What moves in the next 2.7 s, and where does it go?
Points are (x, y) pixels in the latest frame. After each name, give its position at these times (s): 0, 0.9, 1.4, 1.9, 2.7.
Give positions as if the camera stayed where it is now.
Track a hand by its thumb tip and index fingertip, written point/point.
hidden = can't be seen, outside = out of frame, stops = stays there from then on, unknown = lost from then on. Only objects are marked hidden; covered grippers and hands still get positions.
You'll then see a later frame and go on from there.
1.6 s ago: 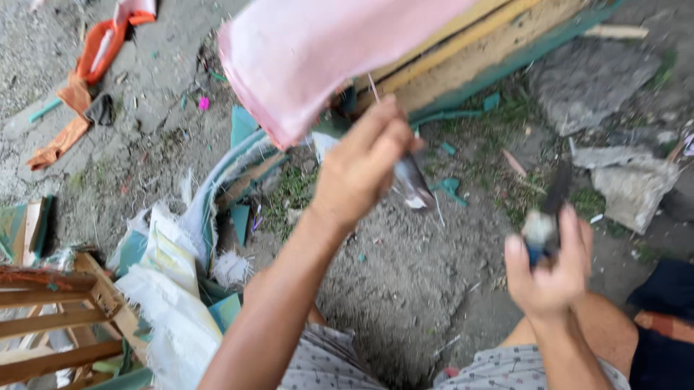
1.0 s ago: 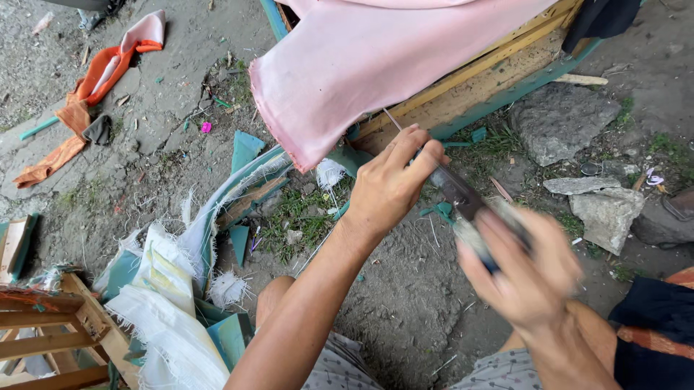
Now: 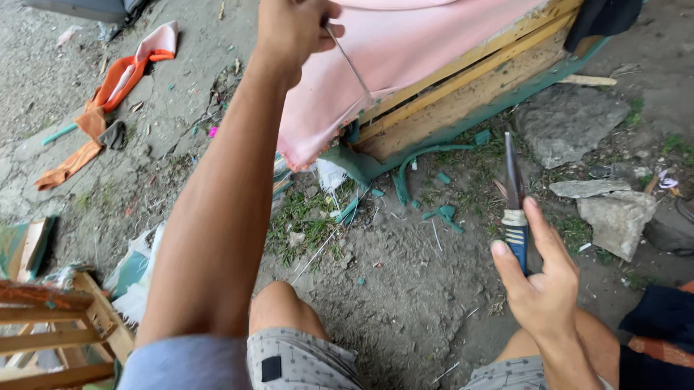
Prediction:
long screwdriver with dark metal handle: (327, 27) (385, 89) (381, 30) (376, 22) hidden
blue-handled needle-nose pliers: (515, 217) (500, 210) hidden hidden (614, 128)
left hand: outside (404, 95)/(384, 81) (404, 36)/(382, 30) (403, 27)/(385, 18) (407, 9)/(405, 17)
right hand: (500, 246)/(532, 204) (487, 240)/(521, 190) unknown

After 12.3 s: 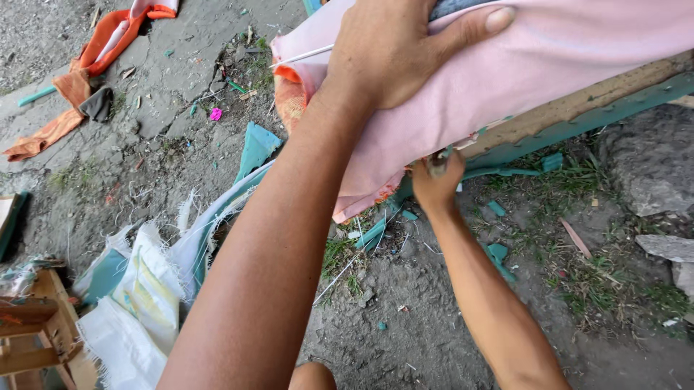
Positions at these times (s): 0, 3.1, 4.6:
long screwdriver with dark metal handle: (436, 11) (413, 22) (418, 18)
blue-handled needle-nose pliers: (437, 163) (437, 179) (446, 178)
left hand: (499, 27)/outside (484, 32)/(453, 9) (471, 38)/(453, 2)
right hand: (415, 138)/(431, 128) (414, 168)/(425, 165) (427, 197)/(425, 176)

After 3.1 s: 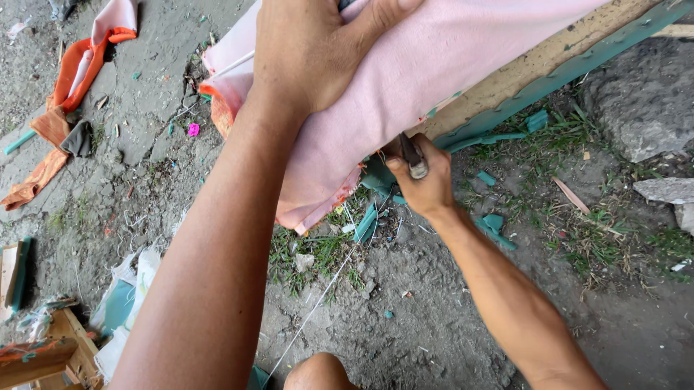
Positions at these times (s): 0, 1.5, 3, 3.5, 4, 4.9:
long screwdriver with dark metal handle: (342, 4) (342, 1) hidden hidden hidden (355, 347)
blue-handled needle-nose pliers: (414, 160) (422, 159) (370, 170) (365, 167) (413, 224) (460, 237)
left hand: (414, 3)/outside (400, 12)/outside unknown
right hand: (389, 153)/(401, 147) (405, 181)/(401, 160) (327, 165)/(329, 172) (334, 171)/(337, 166) (387, 242)/(375, 218) (456, 240)/(443, 227)

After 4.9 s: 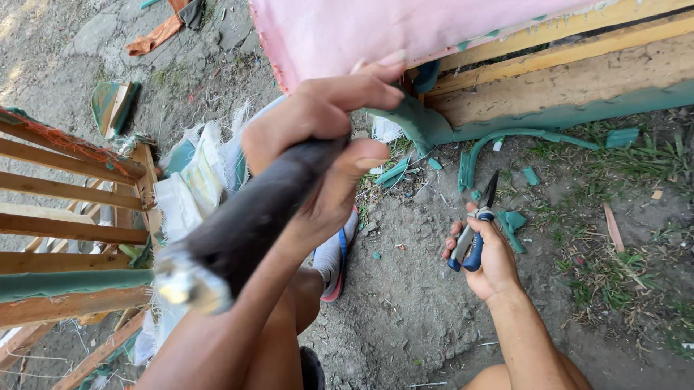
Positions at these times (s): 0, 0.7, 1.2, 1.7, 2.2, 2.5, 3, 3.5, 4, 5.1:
long screwdriver with dark metal handle: (291, 184) (384, 221) (405, 215) (358, 137) (391, 79) (378, 67) (356, 46) (337, 27) outside hidden
blue-handled needle-nose pliers: (478, 220) (493, 272) outside (402, 220) (494, 31) hidden (367, 27) outside outside outside
left hand: (383, 148)/(336, 134) (404, 198)/(400, 177) (426, 206)/(415, 202) (403, 118)/(377, 83) (412, 75)/(403, 30) (405, 89)/(407, 47) (394, 86)/(390, 53) (374, 39)/(357, 9) outside (393, 4)/outside
right hand: (471, 219)/(467, 205) (453, 300)/(501, 242) (432, 385)/(495, 362) (411, 271)/(352, 241) unknown

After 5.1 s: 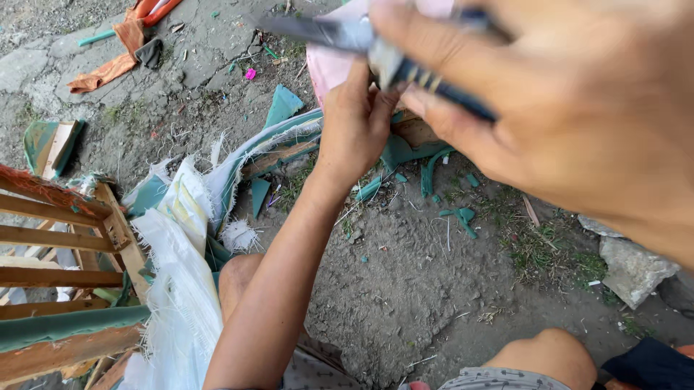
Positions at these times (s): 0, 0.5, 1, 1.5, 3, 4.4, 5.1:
long screwdriver with dark metal handle: hidden (368, 57) (337, 17) (322, 28) (373, 73) (383, 97) (329, 46)
blue-handled needle-nose pliers: (388, 56) outside (469, 48) (481, 216) (414, 202) (394, 232) (408, 240)
pink upholstery fabric: (331, 67) (331, 67) (331, 67) (331, 67) (449, 39) (447, 43) (442, 56)
left hand: (400, 82)/(387, 68) (394, 70)/(383, 52) outside/(345, 3) (319, 5)/(324, 10) (380, 103)/(381, 87) (367, 119)/(379, 85) (336, 54)/(332, 34)
right hand: (443, 116)/(420, 50) (390, 51)/outside (483, 83)/(487, 5) (473, 245)/(471, 219) (409, 225)/(405, 191) (390, 252)/(377, 224) (400, 252)/(397, 232)

